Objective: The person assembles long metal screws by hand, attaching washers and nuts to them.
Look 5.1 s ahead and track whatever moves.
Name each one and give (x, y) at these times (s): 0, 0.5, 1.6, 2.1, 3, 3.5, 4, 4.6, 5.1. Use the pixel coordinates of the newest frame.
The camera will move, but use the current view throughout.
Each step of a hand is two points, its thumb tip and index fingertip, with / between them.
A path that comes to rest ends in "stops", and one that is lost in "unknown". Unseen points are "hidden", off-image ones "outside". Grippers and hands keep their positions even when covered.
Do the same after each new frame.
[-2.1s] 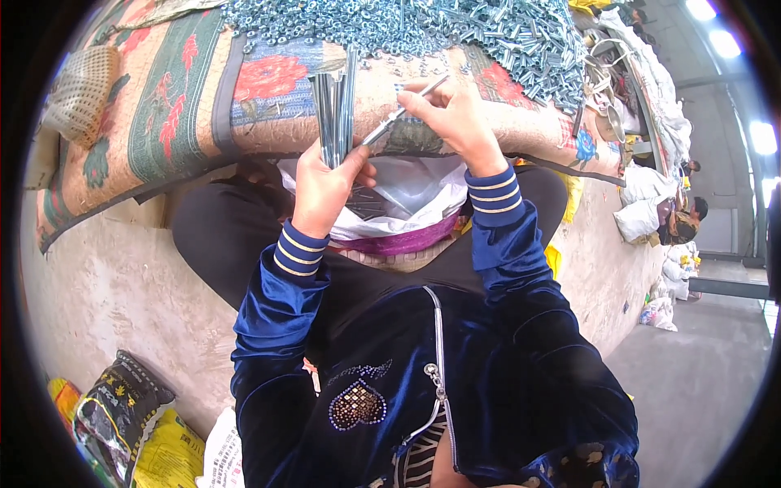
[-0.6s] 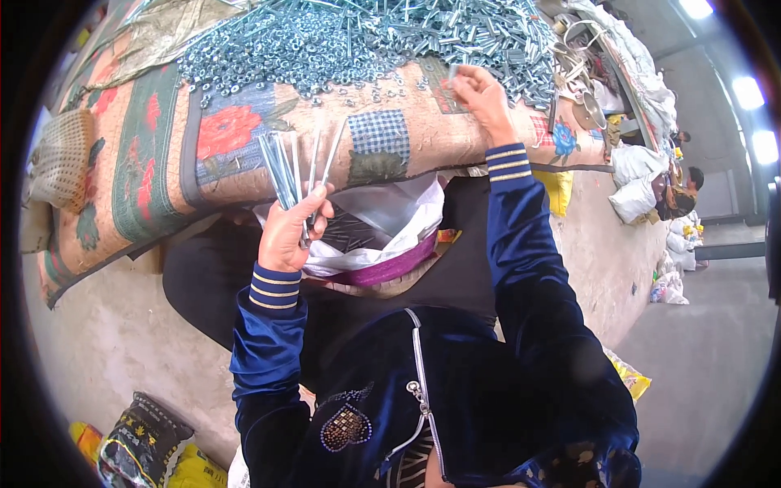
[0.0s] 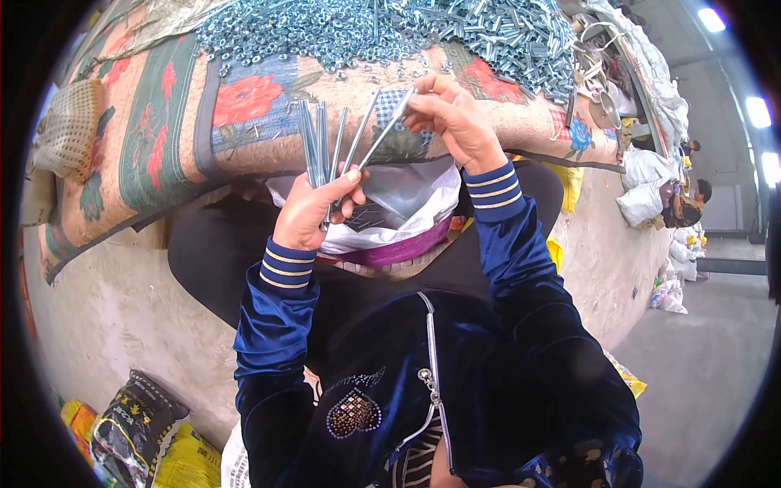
bundle of long metal screws: (317, 152) (288, 150) (296, 144) (297, 144) (284, 144) (293, 142) stops
long metal screw: (376, 145) (341, 132) (351, 132) (353, 132) (340, 125) (348, 133) (354, 135) (371, 120) (376, 115)
short metal sleeve: (404, 102) hidden hidden hidden hidden hidden hidden (349, 152) (348, 142)
small metal washer: hidden hidden (424, 70) (380, 84) (330, 148) (337, 150) (341, 153) hidden hidden
small hex nut: hidden hidden hidden hidden hidden (371, 100) (377, 98) (370, 112) (364, 126)
left hand: (356, 173)/(361, 177) (328, 157)/(337, 157) (336, 160)/(339, 158) (337, 160)/(340, 155) (326, 154)/(327, 150) (334, 160)/(335, 154) (335, 162)/(335, 155) (333, 155)/(345, 157) (336, 157)/(336, 158)
right hand: (417, 98)/(413, 93) (424, 78)/(421, 71) (433, 66)/(432, 60) (391, 83)/(386, 75) (377, 61)/(377, 56) (381, 106)/(375, 92) (385, 101)/(379, 79) (367, 131)/(359, 122) (368, 98)/(366, 108)

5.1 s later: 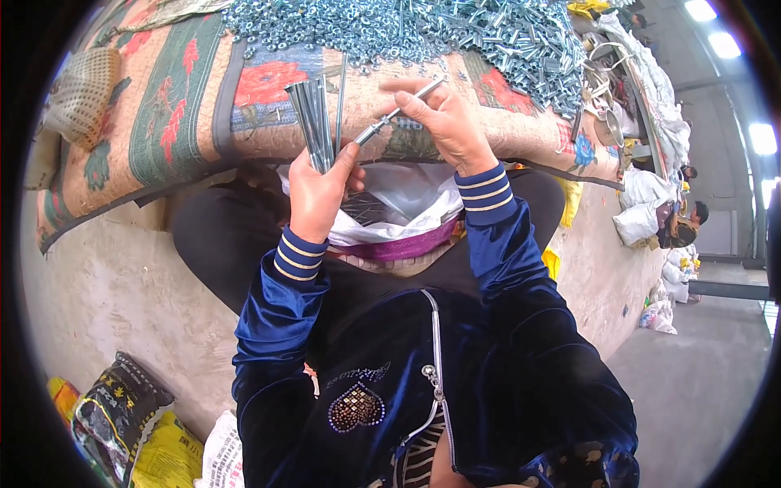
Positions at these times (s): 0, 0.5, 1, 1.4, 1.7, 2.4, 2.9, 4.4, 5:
bundle of long metal screws: (315, 126) (317, 127) (325, 131) (313, 135) (314, 131) (347, 141) (326, 134) (326, 134) (314, 132)
long metal screw: (340, 102) (340, 105) (344, 108) (339, 127) (343, 118) (393, 132) (381, 143) (375, 129) (364, 119)
short metal sleeve: hidden hidden hidden hidden hidden (425, 87) (357, 176) hidden hidden
small metal washer: hidden hidden hidden hidden hidden hidden hidden (424, 77) (370, 106)
left hand: (355, 147)/(354, 149) (354, 148)/(352, 149) (354, 149)/(351, 156) (349, 149)/(348, 154) (350, 150)/(352, 152) (378, 172)/(380, 176) (363, 151)/(372, 153) (358, 154)/(361, 157) (352, 147)/(356, 151)
right hand: (392, 94)/(388, 104) (388, 94)/(386, 113) (375, 129)/(372, 129) (495, 85)/(497, 81) (511, 89)/(513, 86) (432, 87)/(428, 74) (399, 125)/(397, 121) (436, 75)/(432, 75) (392, 78)/(389, 69)

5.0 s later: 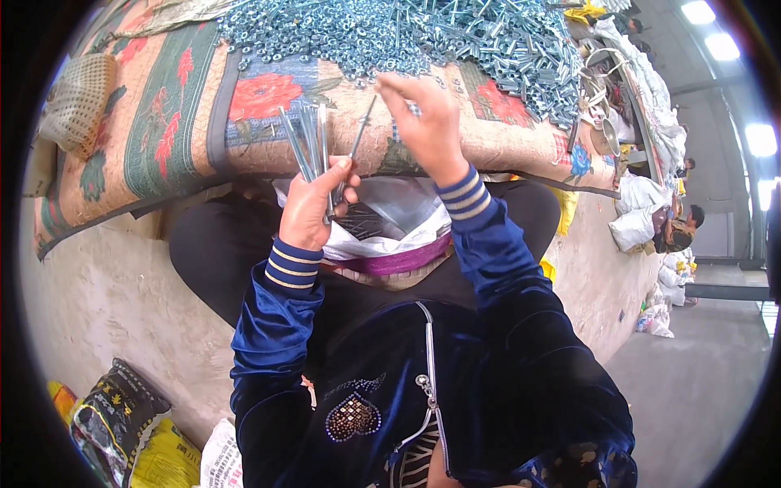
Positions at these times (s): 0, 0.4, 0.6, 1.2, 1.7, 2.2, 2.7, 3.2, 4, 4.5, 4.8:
bundle of long metal screws: (310, 148) (304, 144) (310, 146) (314, 145) (325, 149) (324, 144) (329, 144) (315, 144) (337, 152) (328, 144) (313, 141)
long metal screw: (360, 134) (353, 133) (361, 140) (378, 162) (394, 137) (389, 134) (390, 136) (376, 167) hidden hidden hidden
long metal screw: hidden hidden hidden hidden hidden hidden hidden hidden (369, 159) (358, 182) (360, 167)
short metal sleeve: hidden hidden hidden (348, 188) (370, 159) (362, 157) (364, 160) (367, 195) hidden hidden hidden
short metal sleeve: hidden hidden hidden hidden hidden hidden hidden hidden (404, 104) (380, 152) (358, 171)
small metal washer: (366, 121) (346, 152) (352, 157) hidden hidden hidden hidden hidden hidden hidden hidden
small hex nut: hidden hidden (386, 96) (385, 120) (384, 144) (375, 144) (374, 149) hidden hidden hidden hidden
left hand: (348, 164)/(352, 167) (339, 160)/(341, 162) (346, 164)/(345, 167) (349, 162)/(358, 166) (358, 169)/(363, 174) (358, 170)/(354, 167) (360, 171)/(355, 170) (341, 161)/(346, 163) (362, 175)/(376, 180) (359, 163)/(366, 165) (347, 157)/(357, 160)
right hand: (388, 93)/(385, 84) (385, 73)/(392, 71) (391, 90)/(388, 94) (370, 160)/(372, 163) (397, 119)/(384, 121) (391, 119)/(386, 114) (386, 130)/(377, 125) (385, 162)/(389, 151) (426, 110)/(414, 105) (395, 135)/(387, 130) (372, 155)/(367, 157)

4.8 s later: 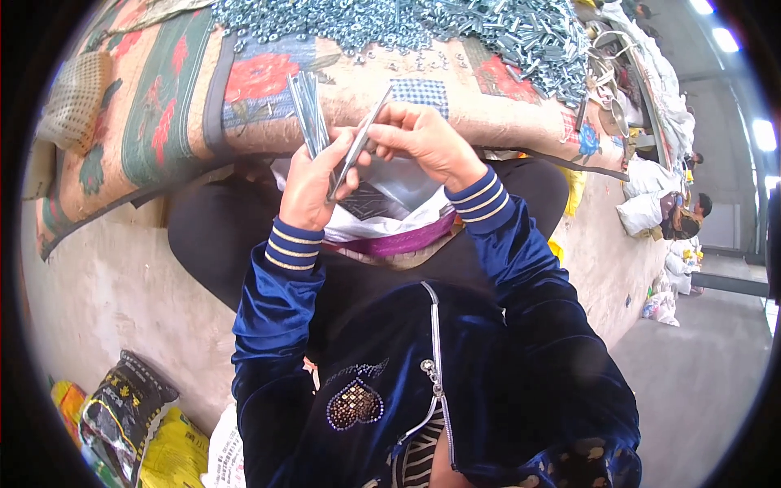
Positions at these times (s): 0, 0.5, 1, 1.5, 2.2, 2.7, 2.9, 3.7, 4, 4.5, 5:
bundle of long metal screws: (310, 118) (323, 122) (334, 128) (303, 126) (313, 124) (315, 125) (315, 125) (301, 125) (296, 125) (304, 122) (318, 121)
long metal screw: (360, 143) (381, 125) (399, 130) (357, 134) (364, 116) (365, 117) (365, 116) (350, 109) (345, 109) (368, 118) (389, 106)
short metal sleeve: (358, 146) (393, 125) (426, 107) hidden hidden hidden hidden hidden hidden hidden (365, 132)
small metal washer: hidden hidden hidden hidden hidden hidden (468, 59) (341, 130) (339, 128) (354, 135) hidden
left hand: (346, 133)/(357, 136) (358, 146)/(362, 152) (368, 157)/(369, 160) (340, 136)/(346, 144) (346, 140)/(354, 146) (350, 145)/(355, 146) (352, 145)/(356, 144) (340, 138)/(340, 136) (334, 137)/(334, 135) (342, 137)/(349, 135) (352, 140)/(354, 145)
right hand: (372, 130)/(366, 133) (418, 88)/(413, 87) (422, 107)/(412, 101) (432, 63)/(427, 53) (474, 68)/(473, 62) (476, 63)/(475, 60) (470, 60)/(474, 59) (378, 62)/(380, 49) (382, 62)/(386, 59) (375, 109)/(371, 96) (387, 95)/(380, 94)

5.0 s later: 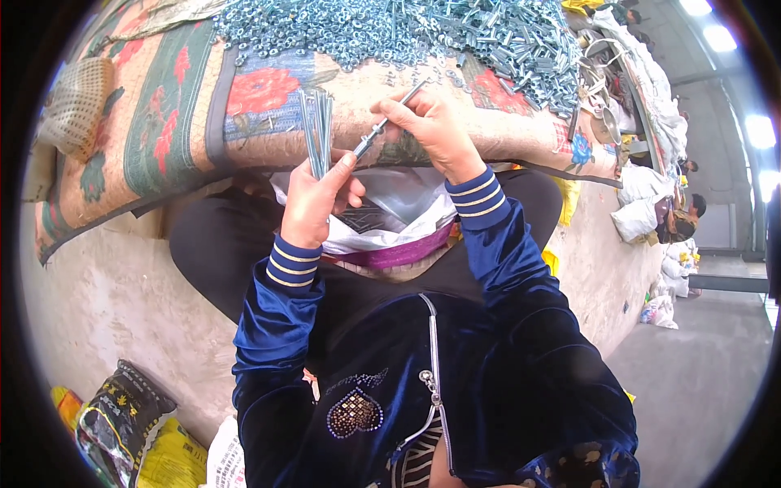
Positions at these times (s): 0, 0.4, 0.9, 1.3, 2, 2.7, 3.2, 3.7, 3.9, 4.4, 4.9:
bundle of long metal screws: (317, 135) (321, 136) (323, 134) (322, 133) (323, 141) (341, 147) (325, 143) (327, 143) (336, 143) (324, 140) (302, 135)
long metal screw: hidden hidden hidden hidden (352, 141) (376, 149) (359, 146) (359, 145) (368, 148) (359, 149) (342, 129)
small metal washer: hidden hidden hidden hidden hidden hidden hidden hidden (417, 97) (379, 117) (337, 142)
left hand: (350, 155)/(352, 159) (349, 156)/(351, 159) (350, 157)/(350, 158) (350, 157)/(351, 159) (349, 157)/(347, 159) (361, 168)/(360, 170) (348, 157)/(347, 161) (349, 157)/(349, 163) (356, 159)/(354, 163) (350, 156)/(349, 159) (334, 147)/(331, 150)
right hand: (384, 110)/(377, 109) (385, 103)/(378, 108) (383, 105)/(378, 99) (379, 123)/(378, 124) (451, 60)/(470, 55) (409, 123)/(397, 117) (410, 117)/(406, 108) (460, 79)/(465, 74) (426, 98)/(421, 88) (386, 118)/(378, 101) (379, 57)/(384, 53)

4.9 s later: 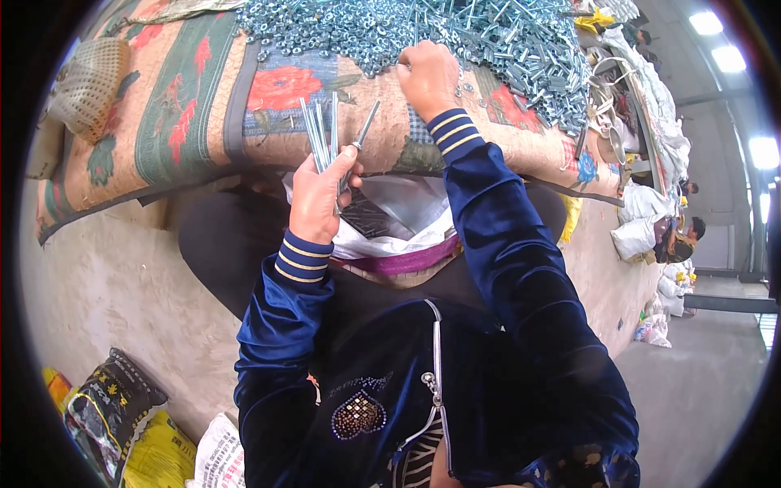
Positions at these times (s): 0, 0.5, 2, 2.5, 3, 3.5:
bundle of long metal screws: (322, 137) (344, 140) (345, 137) (346, 139) (349, 147) (357, 143)
long metal screw: (362, 134) (384, 151) (408, 126) (405, 128) (404, 132) hidden
small metal washer: (356, 146) (375, 160) hidden hidden hidden hidden
small hex nut: hidden (405, 121) (396, 135) (388, 142) hidden hidden
left hand: (354, 151)/(350, 154) (370, 162)/(364, 162) (371, 161)/(368, 157) (370, 162)/(368, 160) (366, 166)/(363, 167) (364, 158)/(375, 165)
right hand: (400, 65)/(405, 62) (410, 121)/(410, 111) (414, 105)/(403, 107) (405, 110)/(402, 122) (390, 152)/(389, 144) (501, 95)/(504, 83)

